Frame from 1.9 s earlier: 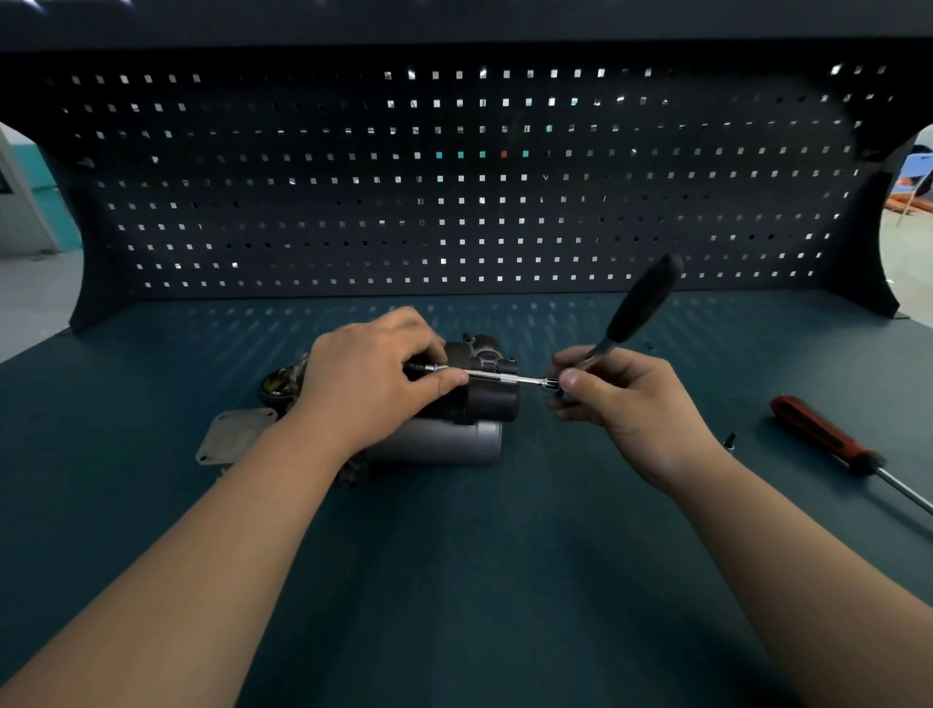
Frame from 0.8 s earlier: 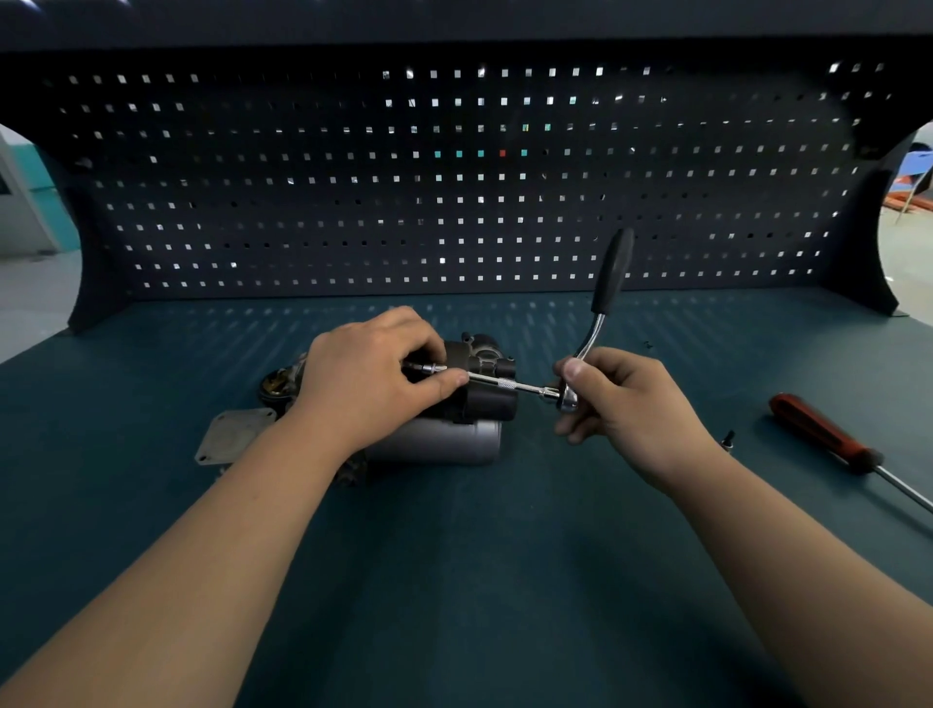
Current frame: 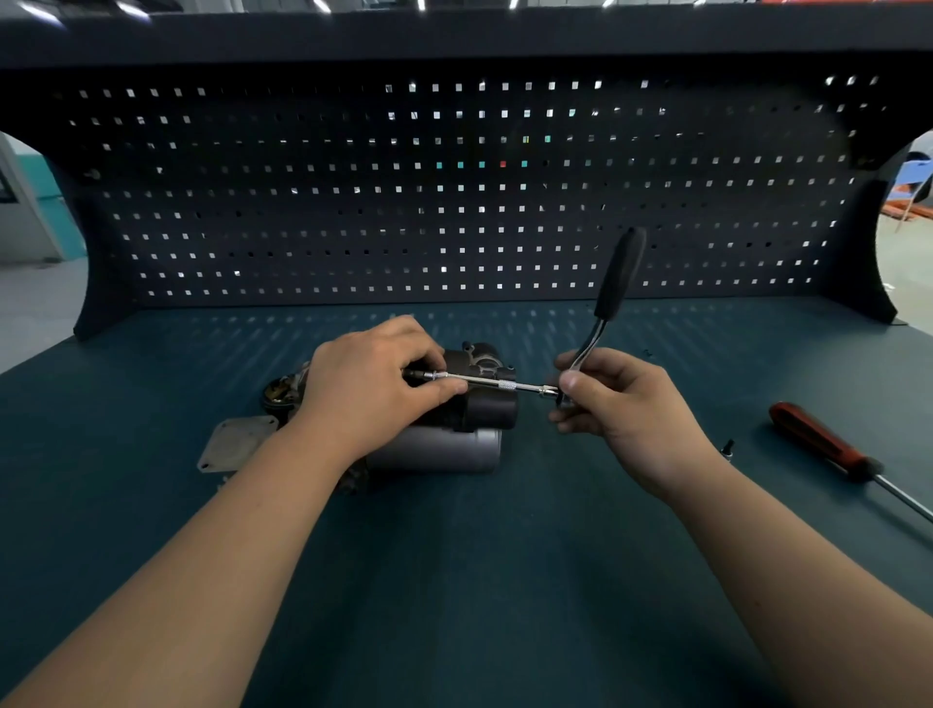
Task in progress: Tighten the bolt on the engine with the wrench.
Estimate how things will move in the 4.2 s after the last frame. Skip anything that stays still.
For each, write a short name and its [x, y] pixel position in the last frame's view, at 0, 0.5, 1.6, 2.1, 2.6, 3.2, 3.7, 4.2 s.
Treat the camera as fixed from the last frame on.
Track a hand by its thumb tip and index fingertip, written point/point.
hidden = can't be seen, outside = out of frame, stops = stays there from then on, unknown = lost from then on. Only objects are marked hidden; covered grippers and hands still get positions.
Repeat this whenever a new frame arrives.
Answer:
black-handled ratchet wrench with socket extension: [586, 350] [588, 366] [583, 370] [584, 379] [572, 350] [583, 381] [588, 369] [577, 345]
left hand: [467, 376]/[446, 373] [429, 387]/[412, 340] [435, 373]/[433, 357] [433, 377]/[434, 356] stops
right hand: [560, 377]/[554, 371] [558, 379]/[554, 357] [552, 387]/[546, 363] [552, 394]/[552, 372] [558, 363]/[546, 385] [544, 395]/[557, 376] [553, 385]/[558, 372] [560, 362]/[556, 386]

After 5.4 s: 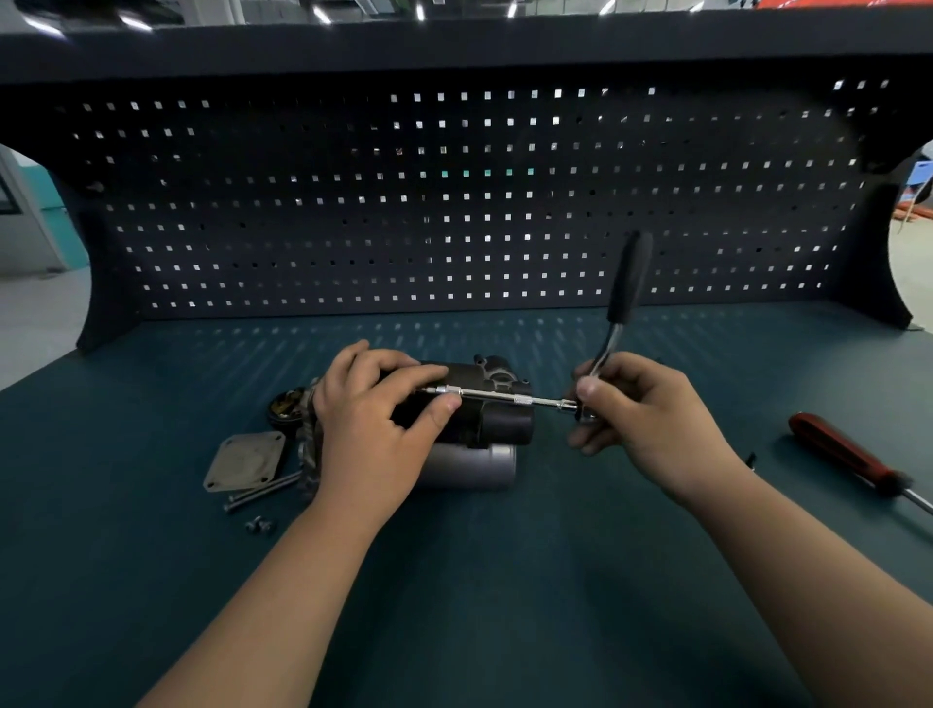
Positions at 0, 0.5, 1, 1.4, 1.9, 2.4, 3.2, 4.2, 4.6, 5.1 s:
black-handled ratchet wrench with socket extension: [602, 356] [597, 360] [605, 390] [604, 353] [593, 357] [606, 412] [595, 353] [602, 393] [602, 353] [607, 380]
right hand: [576, 380]/[575, 390] [567, 391]/[562, 380] [566, 399]/[575, 365] [573, 383]/[584, 394] [578, 368]/[570, 394] [567, 421]/[571, 384] [577, 369]/[573, 389] [567, 405]/[573, 389] [577, 372]/[578, 399] [570, 399]/[562, 383]

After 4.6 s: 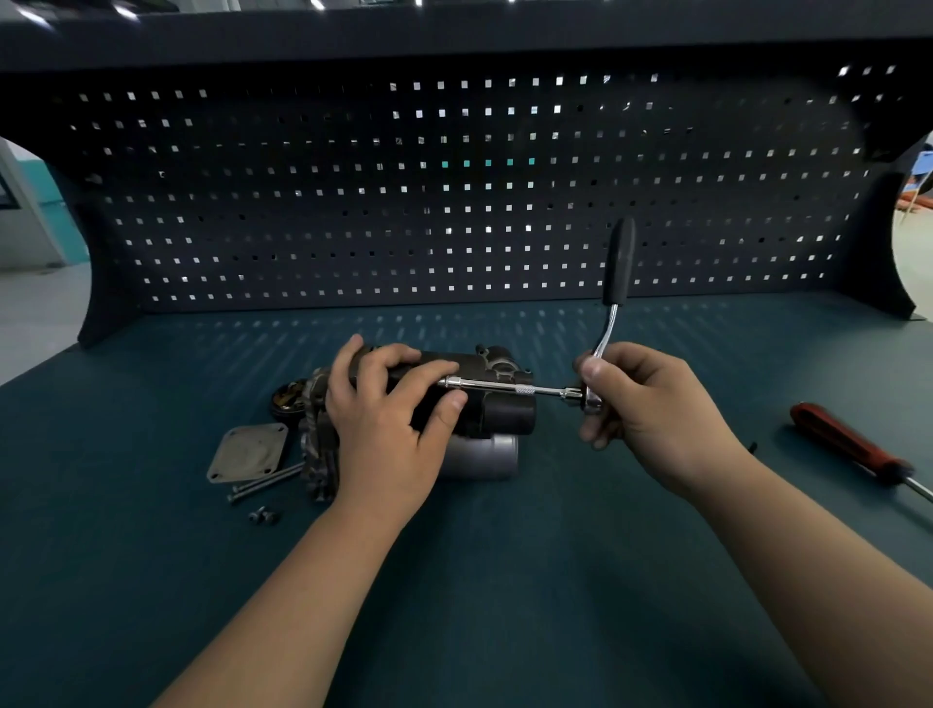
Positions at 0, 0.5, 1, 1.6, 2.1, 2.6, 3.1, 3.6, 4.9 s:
black-handled ratchet wrench with socket extension: [604, 342] [609, 368] [606, 349] [594, 352] [605, 379] [608, 367] [597, 342] [602, 379] [588, 352]
right hand: [579, 361]/[580, 387] [572, 388]/[564, 371] [576, 375]/[571, 376] [575, 366]/[560, 384] [568, 392]/[560, 377] [573, 385]/[569, 360] [582, 351]/[567, 373] [568, 392]/[563, 372] [576, 363]/[567, 378]

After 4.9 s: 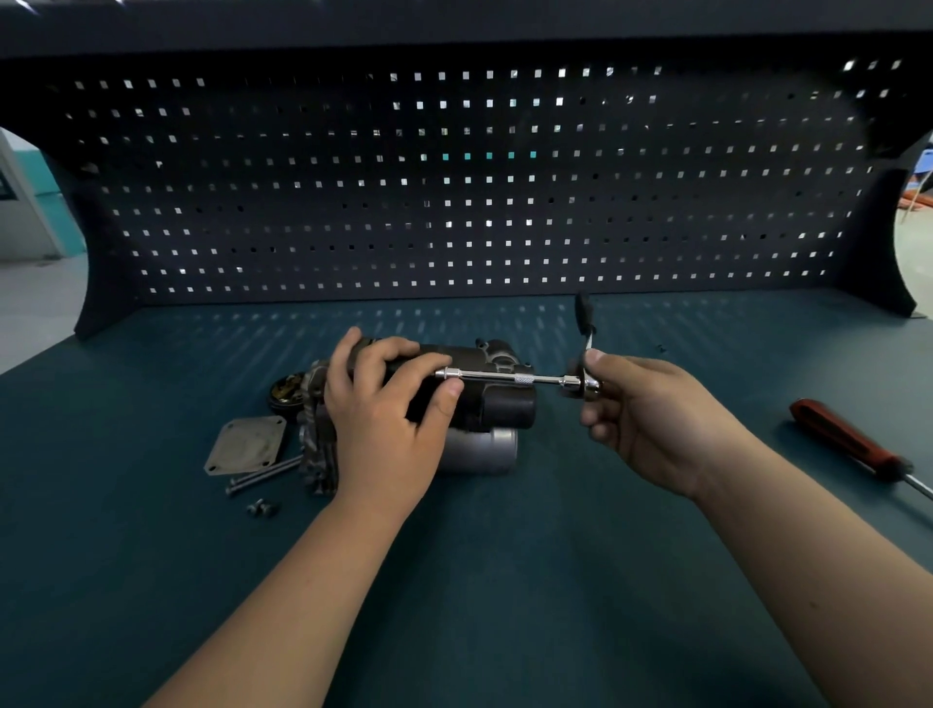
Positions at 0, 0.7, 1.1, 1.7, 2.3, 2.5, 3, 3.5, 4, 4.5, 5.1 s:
black-handled ratchet wrench with socket extension: [589, 346] [605, 357] [594, 340] [602, 343] [604, 340] [605, 321] [596, 328] [609, 361] [591, 339] [590, 341] [603, 374]
left hand: [450, 379]/[441, 360] [450, 377]/[440, 361] [449, 376]/[438, 354] [445, 375]/[440, 363] [442, 378]/[401, 321] [442, 380]/[377, 311] [442, 376]/[436, 360] stops
right hand: [577, 356]/[567, 371] [571, 379]/[568, 357] [583, 346]/[572, 383] [571, 374]/[568, 360] [574, 365]/[579, 352] [579, 348]/[578, 359] [576, 354]/[570, 355] [570, 378]/[581, 347] [576, 352]/[568, 376] [572, 369]/[565, 374] [571, 390]/[570, 360]

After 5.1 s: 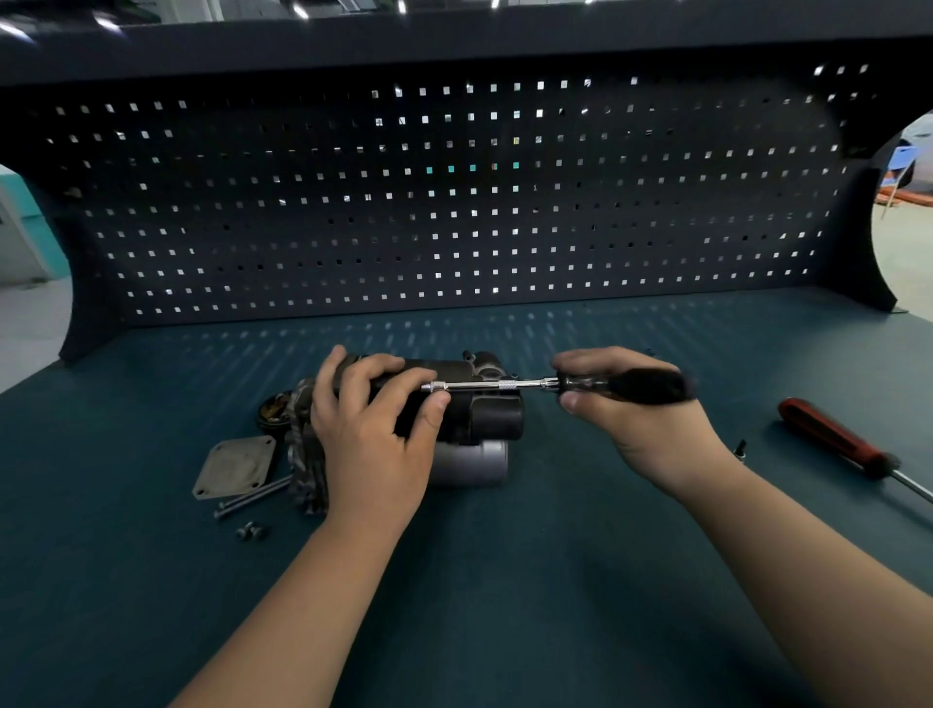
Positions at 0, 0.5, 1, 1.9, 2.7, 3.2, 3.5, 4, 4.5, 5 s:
black-handled ratchet wrench with socket extension: [589, 382] [585, 348] [571, 349] [581, 336] [589, 388] [579, 346] [570, 351] [583, 346] stops
right hand: [558, 400]/[556, 371] [563, 380]/[559, 377] [560, 361]/[553, 383] [566, 357]/[564, 375] [557, 399]/[559, 374] [563, 359]/[559, 387] [553, 388]/[547, 374] [561, 377]/[555, 379] stops

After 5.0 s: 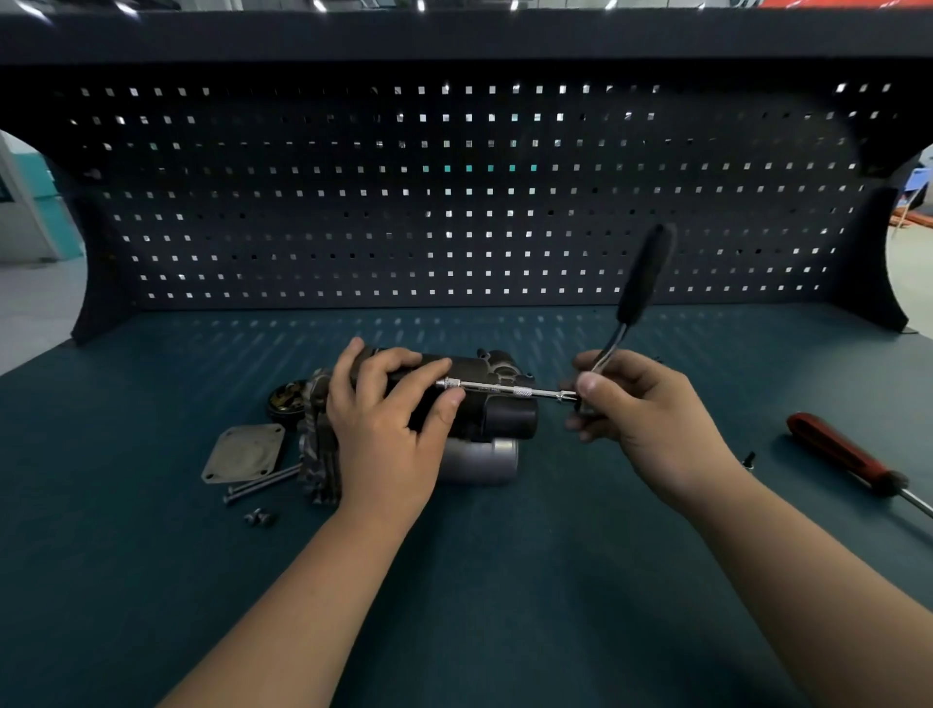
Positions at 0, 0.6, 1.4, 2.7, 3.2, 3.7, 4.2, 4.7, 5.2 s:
black-handled ratchet wrench with socket extension: [606, 353] [600, 353] [588, 355] [607, 351] [576, 335] [603, 392] [605, 349] [591, 347] [593, 415]
right hand: [575, 377]/[571, 370] [568, 386]/[562, 366] [577, 368]/[561, 400] [571, 358]/[561, 401] [553, 332]/[545, 377] [561, 376]/[555, 374] [563, 334]/[544, 391] [550, 340]/[542, 392] [546, 382]/[536, 384]

